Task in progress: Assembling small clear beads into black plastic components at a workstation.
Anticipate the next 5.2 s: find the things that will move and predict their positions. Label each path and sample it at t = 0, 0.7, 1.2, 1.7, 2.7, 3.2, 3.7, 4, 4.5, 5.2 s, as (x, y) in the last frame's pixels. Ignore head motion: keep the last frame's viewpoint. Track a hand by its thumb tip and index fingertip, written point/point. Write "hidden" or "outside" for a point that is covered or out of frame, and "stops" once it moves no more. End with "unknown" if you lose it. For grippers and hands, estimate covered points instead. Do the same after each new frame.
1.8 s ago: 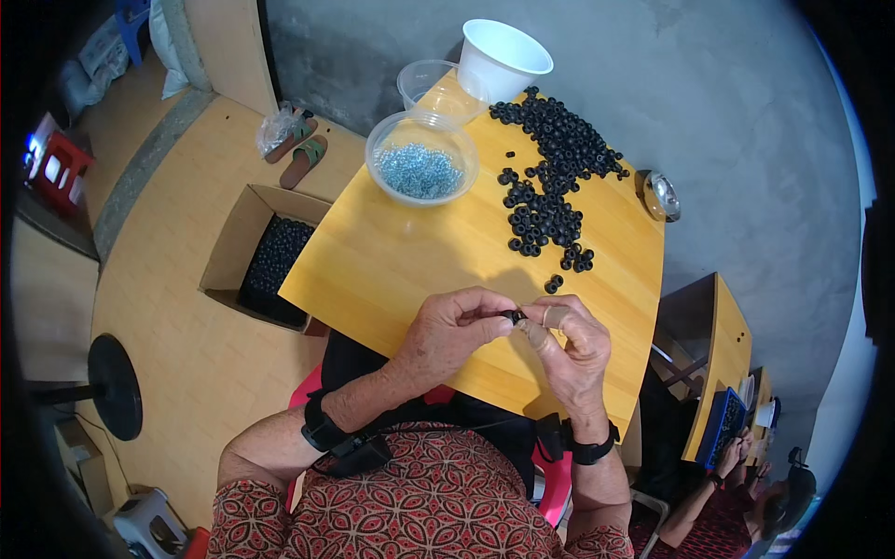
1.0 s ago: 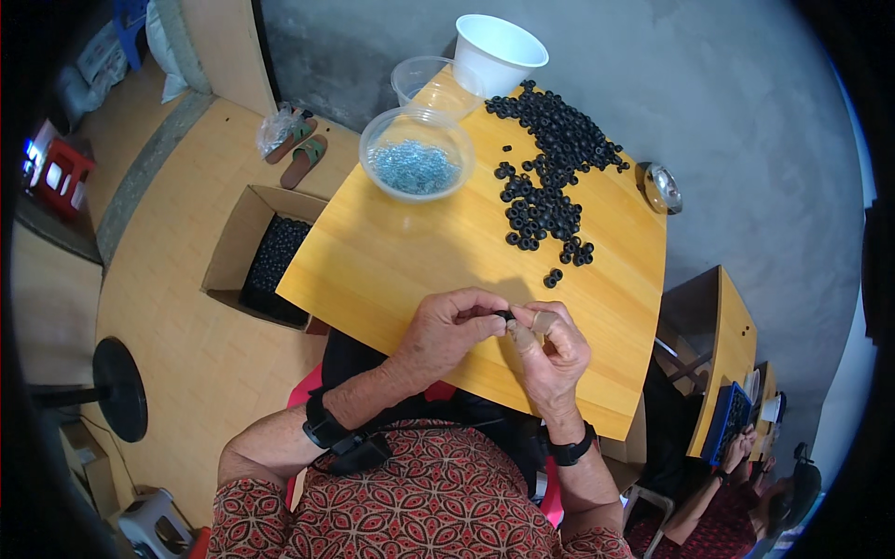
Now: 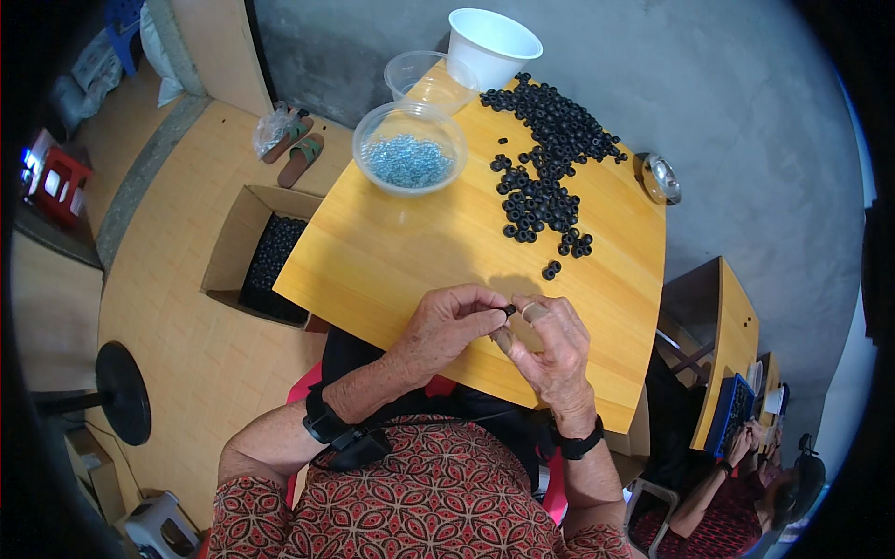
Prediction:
black plastic wheel assembly: (508, 310) (510, 315) (504, 320) (504, 323) (493, 330) (507, 324) (512, 331) (513, 330) (508, 308) (513, 320)
left hand: (500, 317)/(508, 310) (503, 325)/(509, 313) (495, 329)/(500, 322) (496, 331)/(500, 324) (486, 334)/(485, 330) (494, 332)/(495, 330) (500, 340)/(502, 338) (506, 339)/(510, 336) (503, 321)/(511, 308) (502, 329)/(513, 313)
right hand: (503, 329)/(522, 301) (508, 327)/(524, 320) (502, 336)/(518, 327) (501, 338)/(517, 331) (488, 345)/(506, 343) (497, 338)/(519, 339) (504, 339)/(524, 345) (505, 337)/(525, 345) (504, 328)/(520, 314) (524, 330)/(527, 313)

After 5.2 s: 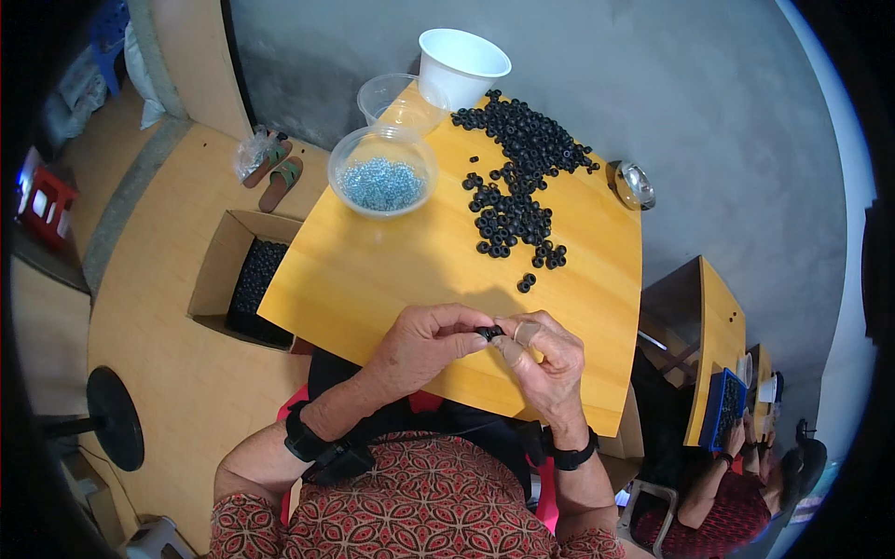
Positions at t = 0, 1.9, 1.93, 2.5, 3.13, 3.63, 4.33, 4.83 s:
black plastic wheel assembly: (489, 333) (486, 338) (486, 337) (483, 330) (480, 330) (490, 333) (485, 327) (423, 245)
left hand: (480, 341)/(490, 325) (479, 348)/(489, 336) (479, 347)/(489, 335) (474, 337)/(482, 327) (475, 338)/(478, 330) (479, 334)/(482, 322) (476, 340)/(474, 329) (399, 272)/(399, 255)
right hand: (501, 342)/(502, 324) (484, 355)/(496, 332) (484, 353)/(496, 332) (480, 351)/(491, 326) (478, 346)/(487, 335) (484, 342)/(502, 338) (478, 348)/(494, 343) (497, 328)/(504, 313)

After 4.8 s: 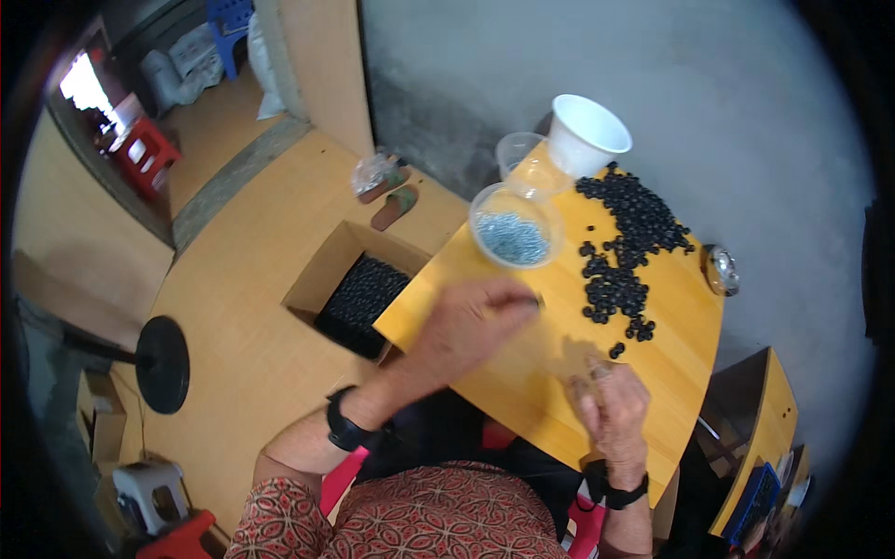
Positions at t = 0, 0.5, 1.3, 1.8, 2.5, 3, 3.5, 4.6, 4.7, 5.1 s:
small black plastic wheel: hidden hidden hidden hidden hidden hidden hidden (560, 341) (555, 346) (538, 359)
left hand: (513, 321)/(514, 307) (361, 295)/(363, 279) (428, 358)/(438, 341) (458, 366)/(467, 353) (458, 368)/(466, 352) (497, 373)/(505, 363) (527, 351)/(534, 346) stops
right hand: (580, 385)/(590, 373) (602, 423)/(609, 419) (662, 453)/(668, 446) (646, 444)/(657, 429) (643, 446)/(654, 432) (650, 436)/(656, 425) (656, 337)/(657, 330) (567, 350)/(570, 337) (563, 356)/(566, 343) (541, 372)/(544, 353)

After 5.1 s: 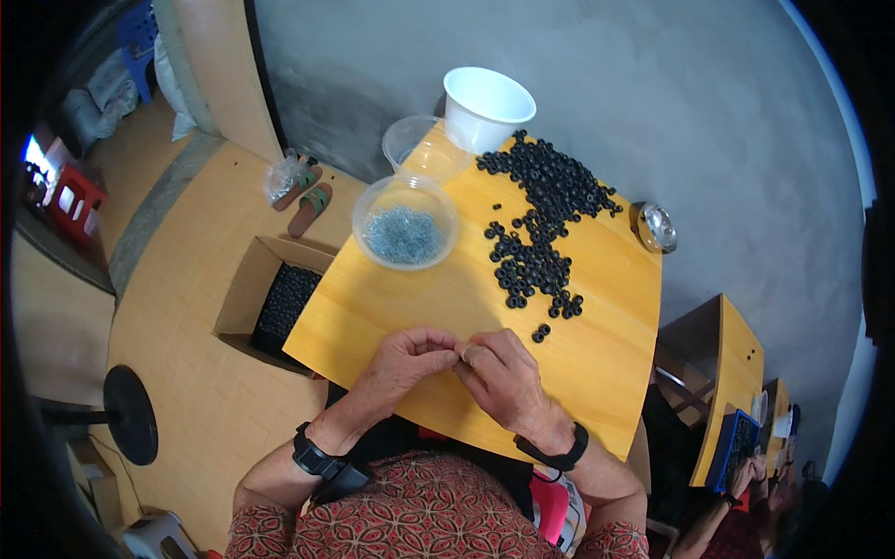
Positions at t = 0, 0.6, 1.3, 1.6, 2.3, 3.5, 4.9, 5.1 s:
small black plastic wheel: (460, 358) (449, 339) (443, 331) (448, 329) (451, 327) (444, 328) stops
pinch of small metal pins: hidden hidden hidden hidden hidden (491, 262) (477, 280) (477, 280)
single metal axle pin: hidden hidden hidden hidden hidden hidden (486, 216) (504, 255)
left hand: (451, 355)/(460, 347) (444, 345)/(451, 337) (441, 339)/(445, 328) stops
right hand: (465, 371)/(464, 352) (492, 337)/(492, 326) (443, 232)/(441, 223) (423, 241)/(418, 222) (423, 248)/(414, 226) (503, 267)/(502, 258) (490, 223)/(490, 211) (515, 255)/(514, 252)

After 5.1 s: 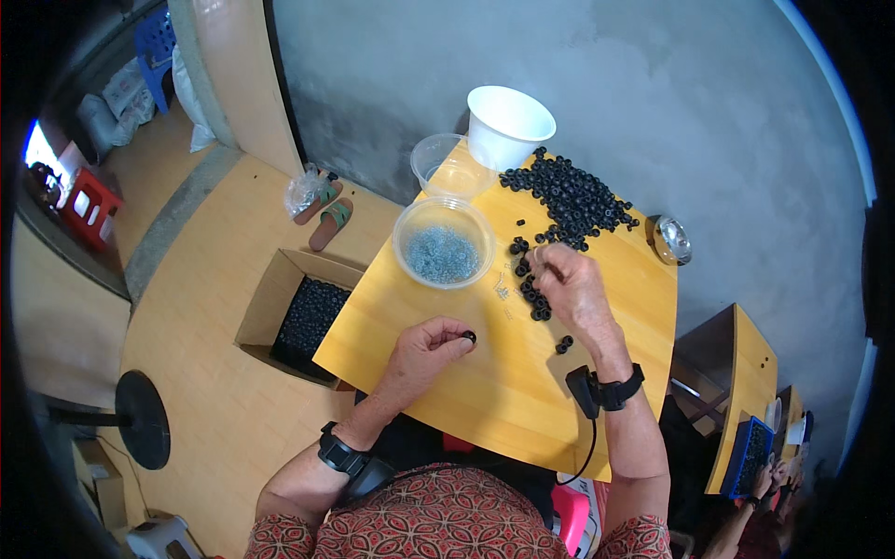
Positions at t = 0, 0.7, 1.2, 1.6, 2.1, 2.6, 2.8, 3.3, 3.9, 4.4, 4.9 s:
small black plastic wheel: (468, 337) (472, 335) (474, 335) (485, 341) (488, 346) (478, 350) (480, 349) (473, 343) (473, 343) (484, 338) (487, 345)
small black plastic wheel: hidden hidden hidden hidden hidden hidden hidden hidden hidden (526, 334) (503, 361)
single metal axle pin: (529, 266) (526, 293) (510, 308) (493, 341) (493, 351) hidden hidden hidden hidden hidden hidden
left hand: (468, 344)/(469, 333) (469, 343)/(472, 333) (470, 343)/(474, 330) (481, 350)/(486, 334) (483, 354)/(489, 341) (473, 357)/(479, 346) (476, 355)/(481, 343) (470, 351)/(474, 339) (469, 349)/(475, 338) (479, 344)/(484, 330) (482, 352)/(487, 339)
right hand: (538, 266)/(537, 263) (536, 290)/(536, 288) (512, 315)/(519, 313) (499, 347)/(502, 337) (504, 359)/(505, 348) (568, 338)/(567, 327) (596, 328)/(595, 323) (584, 282)/(582, 278) (562, 276)/(562, 270) (535, 340)/(539, 334) (508, 367)/(506, 358)

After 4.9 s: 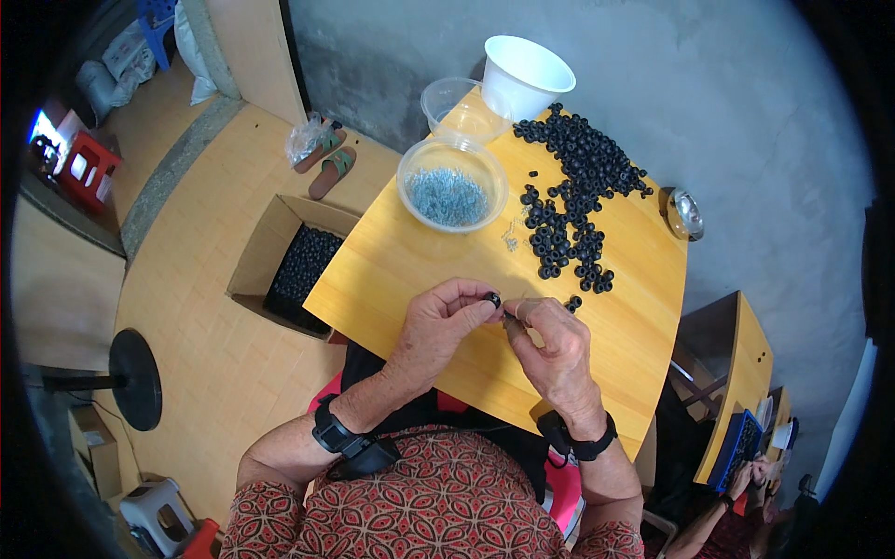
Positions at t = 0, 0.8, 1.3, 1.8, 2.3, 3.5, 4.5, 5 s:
small black plastic wheel: (492, 299) (504, 308) (535, 313) (543, 317) (544, 325) (544, 333) (528, 314) (291, 207)
small black plastic wheel: (509, 317) (524, 309) (553, 307) (553, 318) (552, 324) hidden hidden hidden
left hand: (486, 306)/(492, 293) (497, 317)/(502, 302) (527, 323)/(536, 305) (537, 329)/(545, 311) (537, 335)/(545, 320) (536, 333)/(542, 323) (524, 320)/(525, 313) (292, 214)/(278, 184)
right hand: (513, 325)/(513, 314) (526, 318)/(528, 308) (552, 312)/(554, 307) (554, 326)/(563, 319) (553, 336)/(562, 322) (544, 344)/(557, 329) (529, 334)/(540, 325) (607, 314)/(610, 300)

